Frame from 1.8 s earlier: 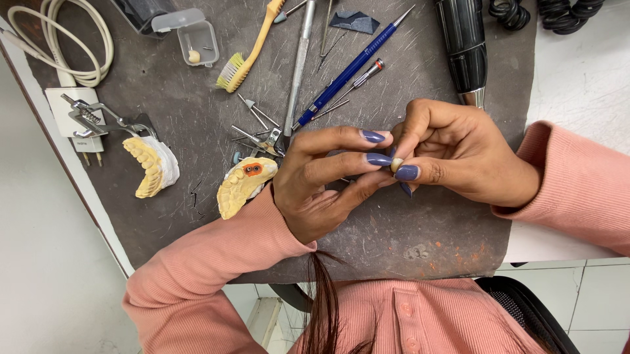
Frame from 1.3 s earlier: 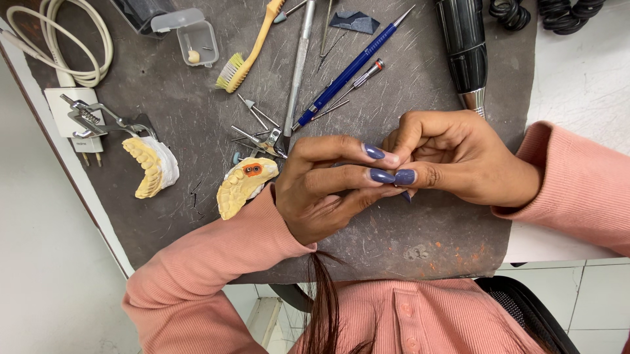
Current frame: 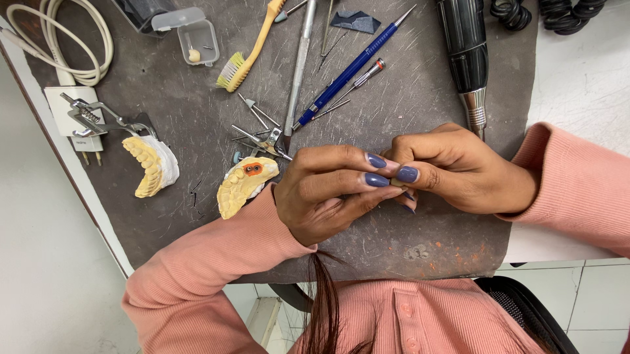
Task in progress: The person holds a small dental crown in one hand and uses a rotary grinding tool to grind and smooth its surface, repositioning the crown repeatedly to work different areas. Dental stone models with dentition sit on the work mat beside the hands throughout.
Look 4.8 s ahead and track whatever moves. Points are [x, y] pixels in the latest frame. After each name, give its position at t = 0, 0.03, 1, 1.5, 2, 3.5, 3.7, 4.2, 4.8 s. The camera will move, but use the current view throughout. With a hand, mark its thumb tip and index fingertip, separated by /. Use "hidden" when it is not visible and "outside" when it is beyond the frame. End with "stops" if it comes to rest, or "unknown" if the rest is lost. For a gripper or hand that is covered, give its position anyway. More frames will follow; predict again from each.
small ivory dental crown: [397, 183] [395, 180] [427, 172] [431, 160] [442, 145] [492, 104] [547, 123] [570, 90] [527, 71]
left hand: [391, 189]/[366, 175] [391, 187]/[366, 173] [413, 180]/[391, 180] [405, 175]/[404, 179] [431, 157]/[412, 153] [500, 222]/[560, 184] [573, 136]/[545, 64] [539, 95]/[540, 59] [508, 85]/[520, 48]
right hand: [410, 170]/[410, 188] [410, 170]/[410, 188] [441, 165]/[416, 157] [445, 162]/[432, 155] [458, 145]/[448, 134] [509, 111]/[510, 85] [546, 134]/[574, 104] [607, 93]/outside outside

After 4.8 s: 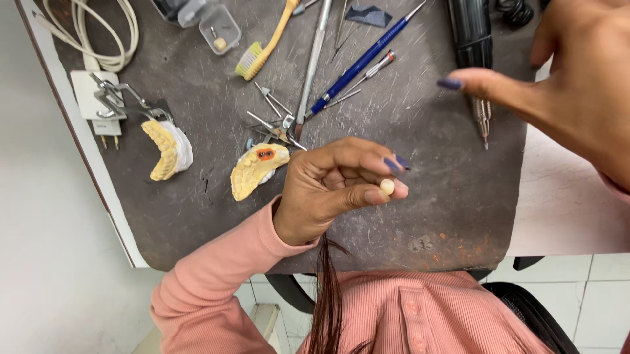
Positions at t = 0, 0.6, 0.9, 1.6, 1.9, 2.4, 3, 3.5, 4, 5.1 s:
small ivory dental crown: [387, 187] [362, 172] [362, 165] [373, 164] [376, 165] [375, 165] [375, 157] [379, 162] [396, 179] [399, 176]
black and silver rotary grinding handpiece: [472, 39] [593, 83] [588, 104] [575, 159] [559, 179] [543, 186] [537, 197] [525, 202] [514, 200] [511, 198]
left hand: [376, 195]/[381, 169] [351, 185]/[355, 162] [346, 168]/[352, 159] [360, 177]/[356, 158] [362, 172]/[360, 142] [363, 171]/[358, 153] [364, 164]/[358, 143] [371, 169]/[357, 116] [384, 185]/[371, 109] [385, 182]/[376, 127]
right hand: [455, 93]/[521, 65] [543, 129]/[511, 122] [604, 147]/[570, 124] [470, 143]/[487, 104] [455, 168]/[451, 144] [437, 180]/[453, 149] [438, 188]/[454, 159] [437, 189]/[425, 175] [448, 196]/[434, 189] [436, 192]/[427, 182]

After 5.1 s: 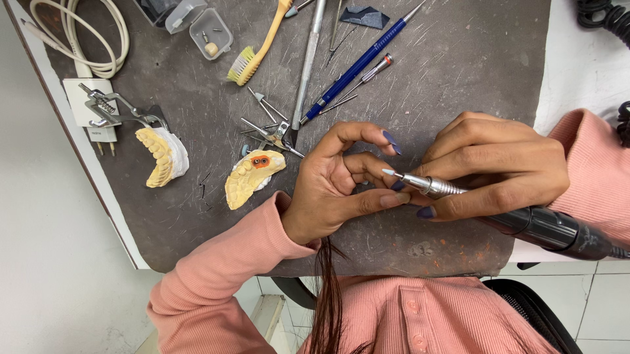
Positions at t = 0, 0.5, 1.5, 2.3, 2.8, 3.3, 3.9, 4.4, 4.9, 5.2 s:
black and silver rotary grinding handpiece: [527, 220] [524, 218] [522, 215] [525, 212] [525, 212] [526, 213] [525, 211] [531, 210] [538, 212] [535, 216]
left hand: [390, 201]/[381, 142] [384, 198]/[379, 141] [389, 202]/[380, 141] [390, 198]/[376, 143] [391, 195]/[362, 187] [390, 199]/[380, 194] [388, 201]/[374, 197] [393, 200]/[384, 166] [397, 191]/[404, 173] [395, 199]/[402, 183]
right hand: [444, 216]/[436, 207] [448, 216]/[433, 206] [449, 214]/[433, 202] [451, 214]/[433, 199] [452, 213]/[434, 198] [451, 212]/[436, 199] [451, 213]/[434, 198] [450, 212]/[439, 199] [452, 212]/[450, 199] [450, 214]/[447, 199]

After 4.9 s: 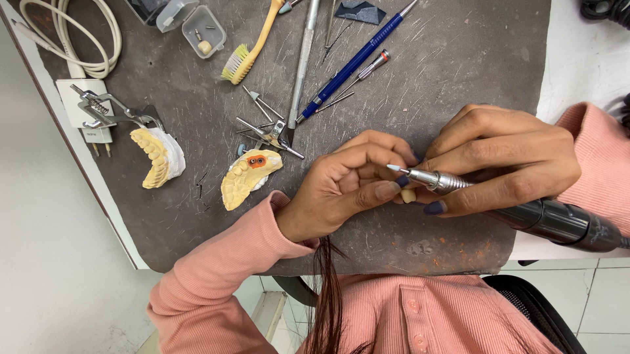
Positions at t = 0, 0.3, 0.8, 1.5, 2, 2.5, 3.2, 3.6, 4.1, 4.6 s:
small ivory dental crown: [408, 196] [407, 198] [404, 196] [405, 191] [392, 194] [384, 181] [385, 172] [384, 174] stops
black and silver rotary grinding handpiece: [537, 214] [533, 219] [528, 220] [528, 215] [537, 220] [553, 233] [534, 239] [538, 234] [533, 231] [533, 232]
left hand: [392, 192]/[399, 174] [390, 200]/[397, 185] [391, 200]/[393, 188] [384, 198]/[369, 152] [379, 193]/[357, 157] [375, 183]/[345, 151] [378, 180]/[352, 149] [376, 180]/[345, 158] [376, 182]/[343, 163] [375, 182]/[344, 164]
right hand: [449, 215]/[446, 201] [446, 216]/[442, 201] [440, 215]/[444, 203] [443, 213]/[438, 198] [436, 225]/[437, 197] [436, 205]/[457, 183] [429, 218]/[453, 196] [432, 216]/[451, 188] [431, 216]/[443, 191] [435, 221]/[446, 194]

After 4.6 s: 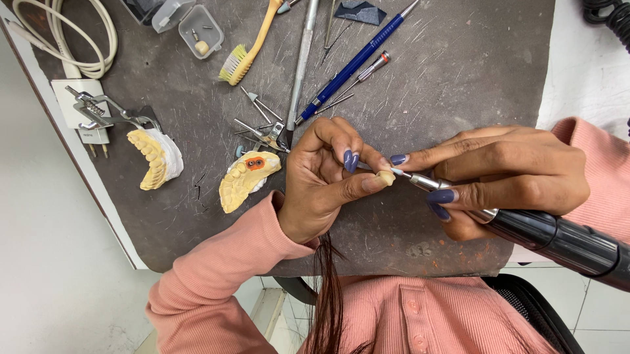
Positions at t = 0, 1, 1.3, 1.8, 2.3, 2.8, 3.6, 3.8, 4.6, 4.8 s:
small ivory dental crown: [386, 178] [386, 178] [390, 176] [386, 175] [385, 174] [390, 176] [401, 192] stops
black and silver rotary grinding handpiece: [551, 236] [559, 229] [555, 229] [552, 233] [548, 234] [559, 238] [525, 221] stops
left hand: [378, 182]/[345, 164] [377, 181]/[344, 162] [379, 180]/[346, 160] [378, 179]/[348, 160] [376, 179]/[346, 160] [382, 181]/[354, 142] [389, 191]/[365, 149] [386, 191]/[366, 145] [390, 191]/[368, 149] [390, 190]/[371, 143]
right hand: [443, 224]/[455, 196] [456, 222]/[463, 188] [447, 215]/[460, 188] [446, 222]/[457, 192] [447, 224]/[455, 193] [454, 227]/[469, 196] [435, 212]/[441, 200] stops

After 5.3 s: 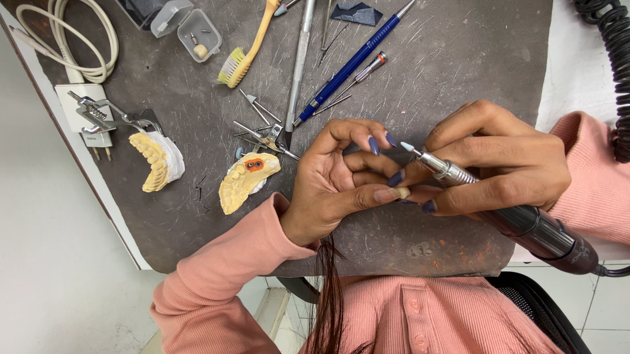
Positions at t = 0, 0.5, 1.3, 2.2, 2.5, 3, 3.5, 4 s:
small ivory dental crown: [403, 193] [401, 193] [380, 176] [406, 186] [393, 180] [385, 178] [382, 171] [384, 166]
black and silver rotary grinding handpiece: [525, 223] [523, 222] [564, 220] [527, 222] [547, 218] [554, 218] [541, 230] [535, 232]
left hand: [387, 193]/[370, 146] [388, 195]/[366, 152] [370, 179]/[349, 146] [387, 187]/[373, 142] [382, 184]/[361, 141] [377, 183]/[345, 123] [380, 179]/[347, 136] [378, 170]/[350, 140]
right hand: [436, 211]/[437, 199] [437, 215]/[433, 199] [440, 186]/[437, 173] [454, 211]/[440, 194] [421, 219]/[426, 182] [432, 201]/[434, 180] [439, 206]/[445, 177] [438, 207]/[443, 179]

